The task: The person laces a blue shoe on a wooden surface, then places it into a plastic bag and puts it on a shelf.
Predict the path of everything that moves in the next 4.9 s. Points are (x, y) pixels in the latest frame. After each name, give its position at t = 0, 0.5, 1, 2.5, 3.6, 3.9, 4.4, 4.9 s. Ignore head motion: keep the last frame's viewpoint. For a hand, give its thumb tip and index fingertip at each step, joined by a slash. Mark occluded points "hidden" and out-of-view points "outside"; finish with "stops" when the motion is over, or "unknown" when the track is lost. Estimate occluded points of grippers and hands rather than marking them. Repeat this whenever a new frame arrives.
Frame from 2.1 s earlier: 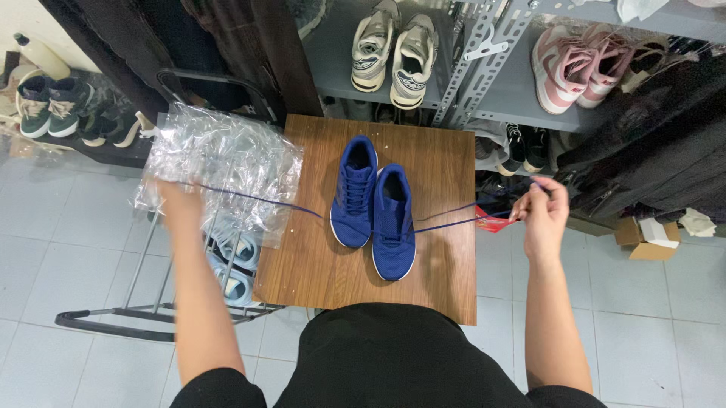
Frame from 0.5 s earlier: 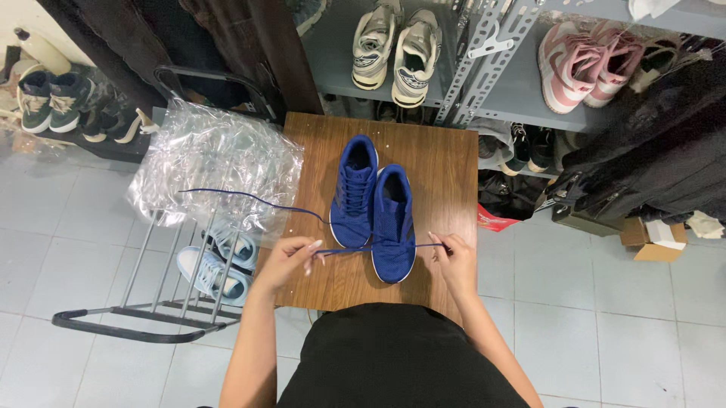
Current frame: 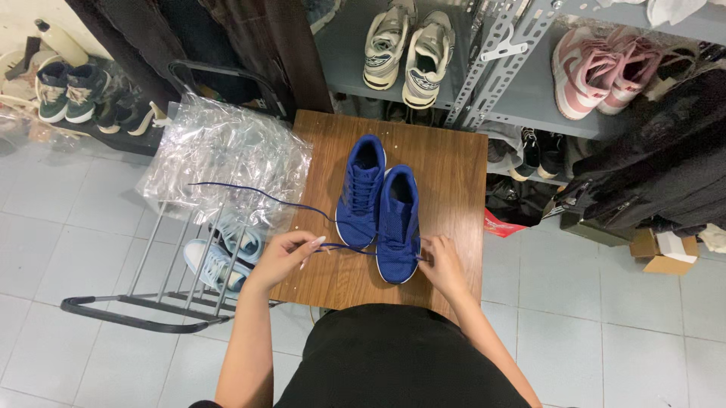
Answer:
blue shoelace: (369, 249) (380, 242) (381, 246) (356, 254) (339, 259) (376, 252) (311, 205) (307, 210)
left hand: (318, 243)/(324, 249) (365, 247)/(371, 248) (322, 254)/(323, 259) (404, 242)/(406, 238) (396, 238)/(395, 235) (354, 202)/(359, 201) (183, 169)/(186, 173) (166, 167)/(170, 168)
right hand: (419, 258)/(423, 236) (401, 247)/(398, 239) (455, 243)/(455, 235) (414, 236)/(420, 237) (417, 237)/(409, 227) (425, 239)/(419, 228) (420, 241)/(414, 229) (410, 246)/(414, 231)

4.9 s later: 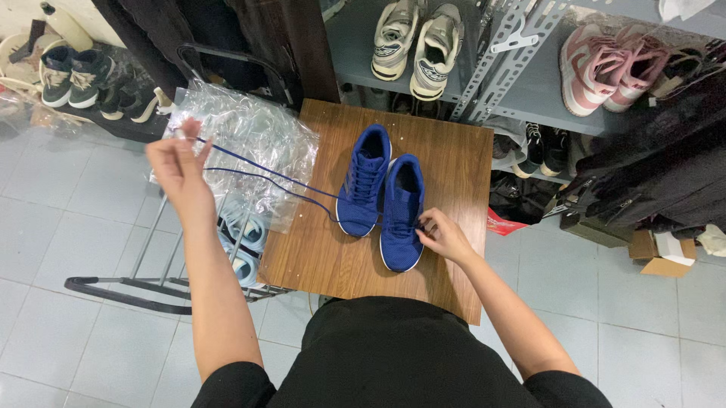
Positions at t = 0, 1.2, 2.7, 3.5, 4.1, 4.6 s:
blue shoelace: (318, 192) (314, 190) (368, 215) (391, 206) (400, 207) (432, 215)
left hand: (182, 141)/(184, 143) (140, 147)/(144, 152) (301, 192)/(295, 186) (341, 196)/(340, 189) (362, 200)/(362, 192) (383, 223)/(378, 214)
right hand: (417, 233)/(421, 218) (412, 234)/(418, 222) (395, 233)/(394, 225) (432, 224)/(428, 224) (452, 224)/(447, 225) (371, 228)/(368, 235)

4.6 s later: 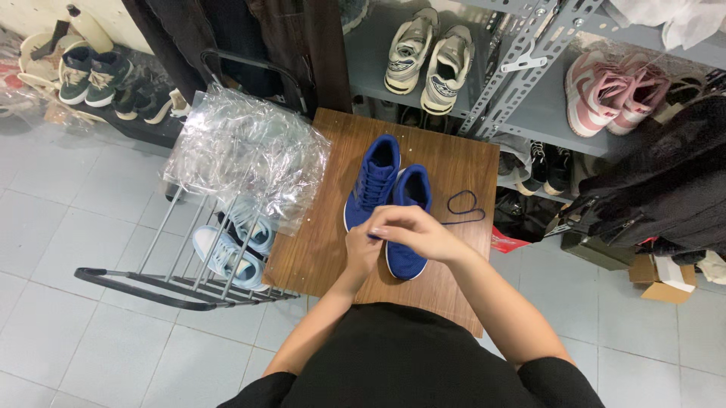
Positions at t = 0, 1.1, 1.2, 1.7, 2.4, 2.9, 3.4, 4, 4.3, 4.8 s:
blue shoelace: (438, 223) (389, 235) (389, 235) (386, 234) (390, 234) (389, 233) (390, 234) (425, 225) (477, 225) (462, 235)
left hand: (388, 231)/(384, 222) (371, 225)/(368, 211) (381, 229)/(378, 222) (390, 226)/(380, 228) (390, 224)/(383, 228) (386, 224)/(380, 221) (390, 225)/(386, 225) (396, 229)/(398, 221) (392, 233)/(396, 220) (390, 231)/(398, 223)
right hand: (380, 231)/(376, 238) (323, 231)/(314, 235) (329, 237)/(319, 234) (408, 229)/(407, 224) (400, 238)/(401, 231) (399, 238)/(399, 230) (398, 237)/(400, 230) (488, 221)/(487, 223) (653, 240)/(644, 232) (555, 231)/(572, 223)

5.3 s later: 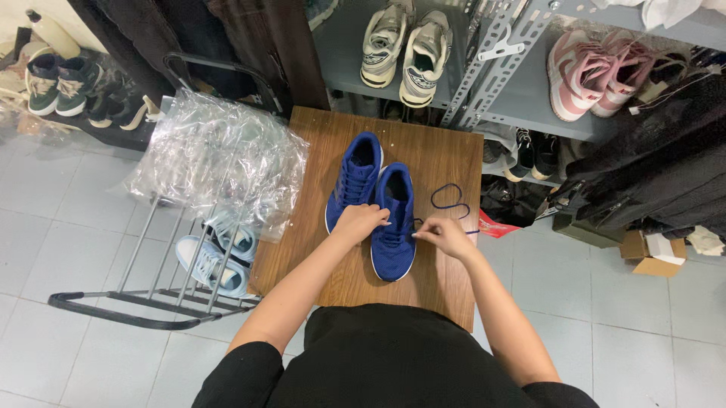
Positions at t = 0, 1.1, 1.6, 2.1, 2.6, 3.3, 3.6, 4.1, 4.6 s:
blue shoelace: (437, 221) (395, 229) (390, 232) (425, 231) (405, 229) (391, 233) (386, 237) (382, 241) (373, 239)
left hand: (387, 223)/(381, 219) (324, 197)/(331, 199) (240, 182)/(211, 170) (419, 225)/(429, 226) (375, 217)/(378, 227) (350, 234)/(351, 243) (337, 251)/(339, 253) (329, 273)/(322, 278) (354, 237)/(356, 228)
right hand: (417, 236)/(424, 235) (437, 257)/(436, 258) (462, 238)/(461, 242) (494, 226)/(494, 243) (486, 234)/(490, 250) (451, 233)/(444, 226) (432, 236)/(432, 228) (422, 228)/(425, 230) (409, 228)/(412, 229)

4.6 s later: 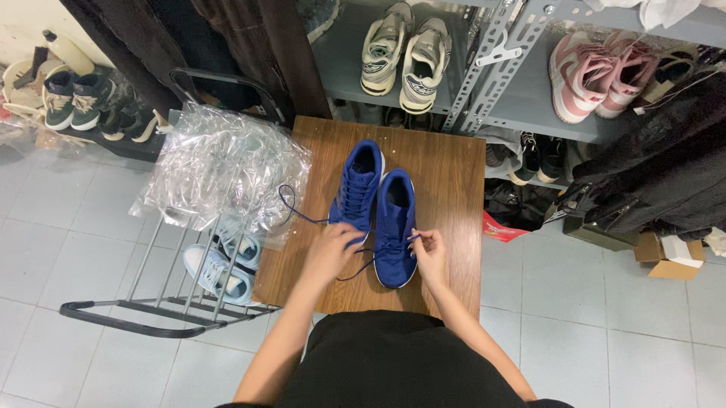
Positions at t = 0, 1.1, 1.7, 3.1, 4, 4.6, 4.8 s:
blue shoelace: (378, 247) (357, 245) (356, 244) (356, 240) (331, 226) (311, 223) (388, 240)
left hand: (358, 246)/(360, 237) (403, 236)/(405, 233) (400, 233)/(404, 232) (403, 237)/(401, 235) (236, 210)/(235, 214) (173, 214)/(169, 216) (287, 216)/(263, 193)
right hand: (414, 235)/(417, 236) (413, 239)/(417, 239) (413, 241)/(415, 239) (413, 229)/(418, 220) (425, 239)/(415, 230) (406, 227)/(412, 223) (464, 198)/(458, 211)

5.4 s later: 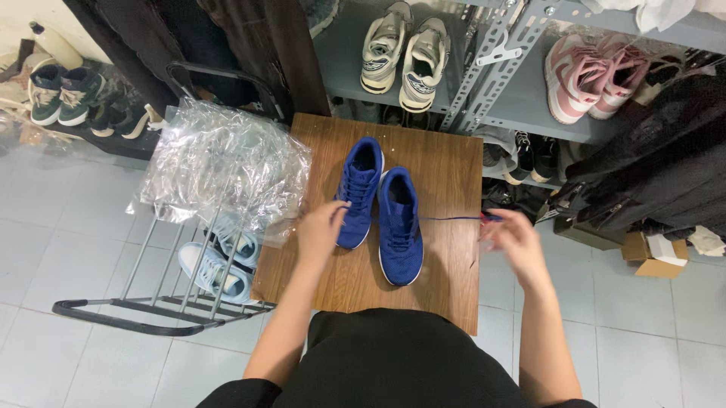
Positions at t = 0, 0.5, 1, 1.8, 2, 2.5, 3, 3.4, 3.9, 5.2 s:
blue shoelace: (408, 226) (363, 220) (382, 218) (386, 236) (383, 235) (386, 231) (387, 233) (387, 231) (387, 230) (445, 216)
left hand: (344, 210)/(343, 203) (250, 190)/(246, 176) (310, 205)/(311, 192) (374, 231)/(373, 226) (381, 223)/(380, 226) (385, 222)/(383, 221) (383, 227)/(380, 227) (380, 224)/(380, 222) (385, 221)/(379, 224) (385, 224)/(385, 216)
right hand: (497, 231)/(495, 214) (394, 237)/(393, 228) (434, 231)/(436, 239) (349, 245)/(342, 253) (368, 218)/(362, 216) (397, 232)/(397, 224) (391, 232)/(390, 227) (393, 232)/(394, 225) (392, 229)/(392, 224) (602, 197)/(598, 200)

